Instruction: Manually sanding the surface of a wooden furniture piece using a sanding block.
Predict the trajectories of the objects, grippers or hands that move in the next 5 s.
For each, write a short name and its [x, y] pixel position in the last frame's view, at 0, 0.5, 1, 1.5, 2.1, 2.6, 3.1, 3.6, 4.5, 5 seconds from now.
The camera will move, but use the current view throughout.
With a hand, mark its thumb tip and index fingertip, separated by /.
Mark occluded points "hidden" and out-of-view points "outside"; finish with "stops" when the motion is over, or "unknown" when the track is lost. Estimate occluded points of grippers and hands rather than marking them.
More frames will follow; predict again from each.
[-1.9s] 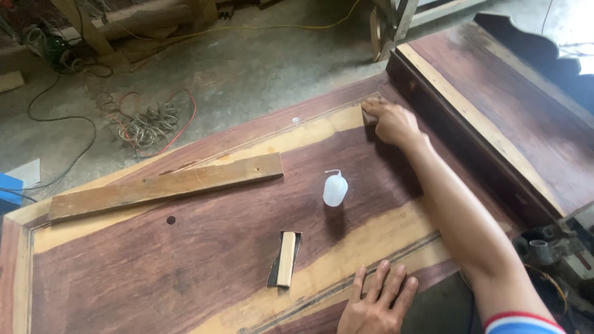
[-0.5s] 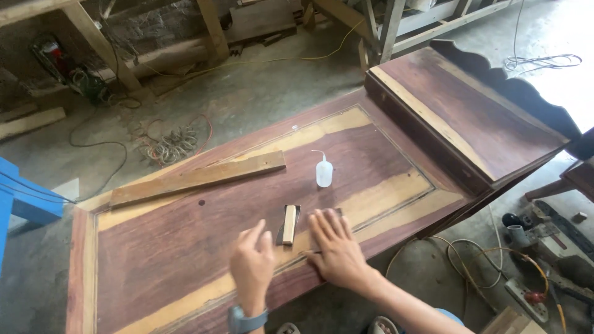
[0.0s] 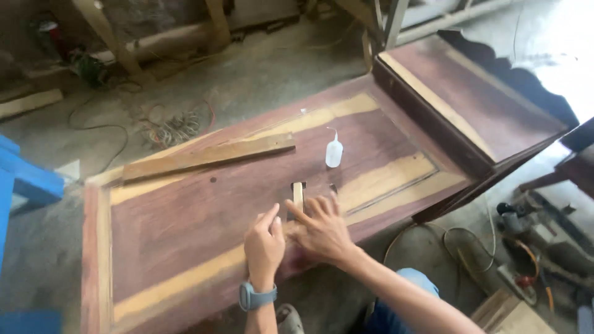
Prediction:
wooden sanding block with black sandpaper: [298, 197] [298, 197] [298, 193] [292, 188] [386, 162] [401, 128] [398, 118] [389, 119] [380, 112] [366, 85]
left hand: [274, 220]/[278, 205] [272, 224]/[275, 212] [273, 222]/[278, 215] [297, 187]/[285, 190] [334, 172]/[330, 183] [312, 157]/[309, 164] [307, 155]/[305, 162] stops
right hand: [289, 232]/[287, 202] [279, 226]/[286, 190] [291, 217]/[287, 203] [303, 198]/[305, 178] [387, 181]/[395, 145] [401, 133]/[409, 126] [395, 122]/[406, 117] [390, 123]/[397, 122] [389, 124]/[375, 105] [369, 96]/[362, 79]

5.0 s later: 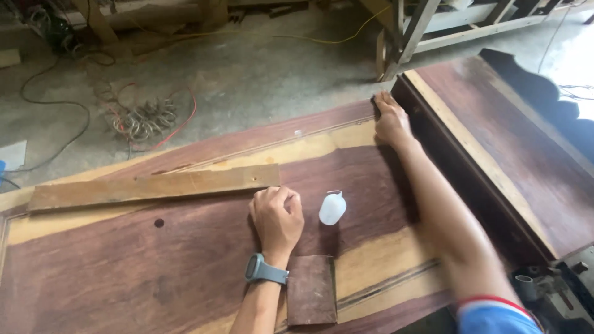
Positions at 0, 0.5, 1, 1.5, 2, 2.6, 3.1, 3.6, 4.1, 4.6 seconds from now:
wooden sanding block with black sandpaper: [380, 104] [380, 102] [383, 104] [387, 107] [395, 123] [368, 112] [388, 109] [367, 119] [401, 152] [400, 152]
left hand: [293, 200]/[294, 204] [303, 204]/[303, 210] [311, 206]/[309, 214] [313, 205]/[312, 211] [314, 201]/[314, 208] [313, 198]/[313, 204] stops
right hand: [382, 117]/[376, 95] [381, 113]/[376, 93] [385, 113]/[379, 93] [389, 119]/[386, 99] [398, 145]/[393, 113] [379, 132]/[365, 107] [388, 121]/[397, 105] [374, 136]/[367, 116] [411, 168]/[405, 147] [413, 172]/[406, 143]

